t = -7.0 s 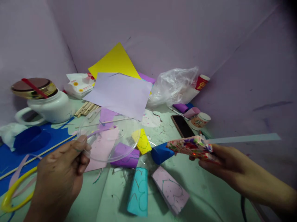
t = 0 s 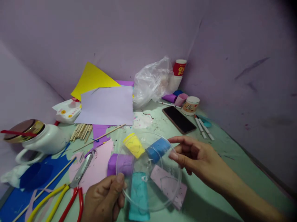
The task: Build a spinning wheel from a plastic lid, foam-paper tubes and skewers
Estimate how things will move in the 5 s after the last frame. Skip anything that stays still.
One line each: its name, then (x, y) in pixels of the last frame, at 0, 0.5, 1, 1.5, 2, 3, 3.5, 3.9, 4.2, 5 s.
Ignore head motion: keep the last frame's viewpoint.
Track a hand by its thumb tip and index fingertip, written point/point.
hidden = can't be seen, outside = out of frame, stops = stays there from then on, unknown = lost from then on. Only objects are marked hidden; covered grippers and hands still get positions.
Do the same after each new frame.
clear round plastic lid: (148, 173) (146, 171) (147, 170) (144, 168) (145, 167) (145, 168) (145, 169) (143, 169) (144, 167) (145, 163)
right hand: (169, 153)/(166, 144) (165, 154)/(164, 149) (165, 154)/(164, 150) (168, 157)/(154, 148) (166, 155)/(154, 150) (189, 201)/(187, 188) (176, 177)/(181, 182) unknown

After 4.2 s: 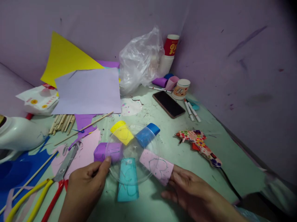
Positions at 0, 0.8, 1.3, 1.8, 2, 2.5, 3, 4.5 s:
left hand: (108, 159)/(105, 176) (149, 168)/(153, 151) (151, 168)/(153, 152) (151, 168)/(153, 150) (146, 167)/(146, 145) (147, 166)/(145, 141) (146, 165)/(144, 137) (118, 127)/(124, 124)
right hand: (172, 178)/(157, 163) (170, 163)/(158, 160) (164, 159)/(154, 158) (163, 159)/(152, 157) (169, 162)/(156, 162) (153, 124)/(154, 116) (144, 136)/(142, 121) (130, 154)/(118, 143)

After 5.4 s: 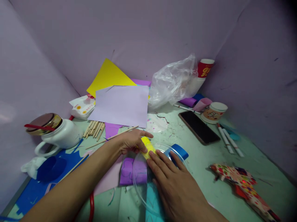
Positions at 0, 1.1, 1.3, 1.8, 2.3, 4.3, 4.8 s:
left hand: (146, 152)/(153, 137) (145, 181)/(147, 156) (148, 185)/(146, 157) (143, 186)/(137, 160) outside outside unknown
right hand: (157, 180)/(145, 161) (157, 180)/(147, 160) (157, 179)/(146, 159) (157, 180)/(146, 160) (157, 178)/(147, 161) (157, 179)/(147, 161) (261, 165)/(240, 147)

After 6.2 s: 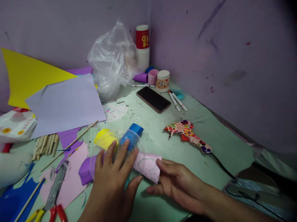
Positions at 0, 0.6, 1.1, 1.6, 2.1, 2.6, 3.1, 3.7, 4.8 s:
floral-patterned hot glue gun: (187, 131) (187, 131) (187, 131) (187, 131) (187, 130) (188, 167) (179, 159) (189, 157) (177, 162)
left hand: (133, 172)/(138, 151) (133, 171)/(137, 151) (102, 177)/(102, 149) (87, 196)/(87, 180) (131, 183)/(131, 166) (130, 180)/(132, 168) (130, 181)/(132, 169) stops
right hand: (154, 159)/(142, 158) (153, 160)/(143, 161) (181, 170)/(169, 165) (210, 156)/(206, 151) (188, 141)/(187, 138) (195, 185)/(186, 184) (182, 177)/(167, 165) (203, 184)/(180, 176) (177, 180)/(163, 160)

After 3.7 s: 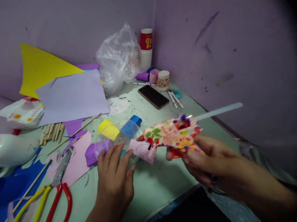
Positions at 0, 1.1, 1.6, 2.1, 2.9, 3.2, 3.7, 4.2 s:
floral-patterned hot glue gun: (179, 134) (171, 144) (187, 137) (186, 122) stops
left hand: (128, 164)/(131, 152) (128, 165)/(131, 153) (128, 165)/(131, 153) (128, 165)/(130, 153) (128, 166)/(131, 157) (130, 166)/(134, 156) (130, 165)/(134, 156) (92, 168)/(99, 157)
right hand: (187, 150)/(171, 151) (169, 156)/(159, 144) (187, 151)/(187, 155) (189, 139)/(183, 136) (146, 148)/(136, 148) (148, 148)/(139, 147) (149, 148)/(140, 145) (181, 134)/(178, 138)

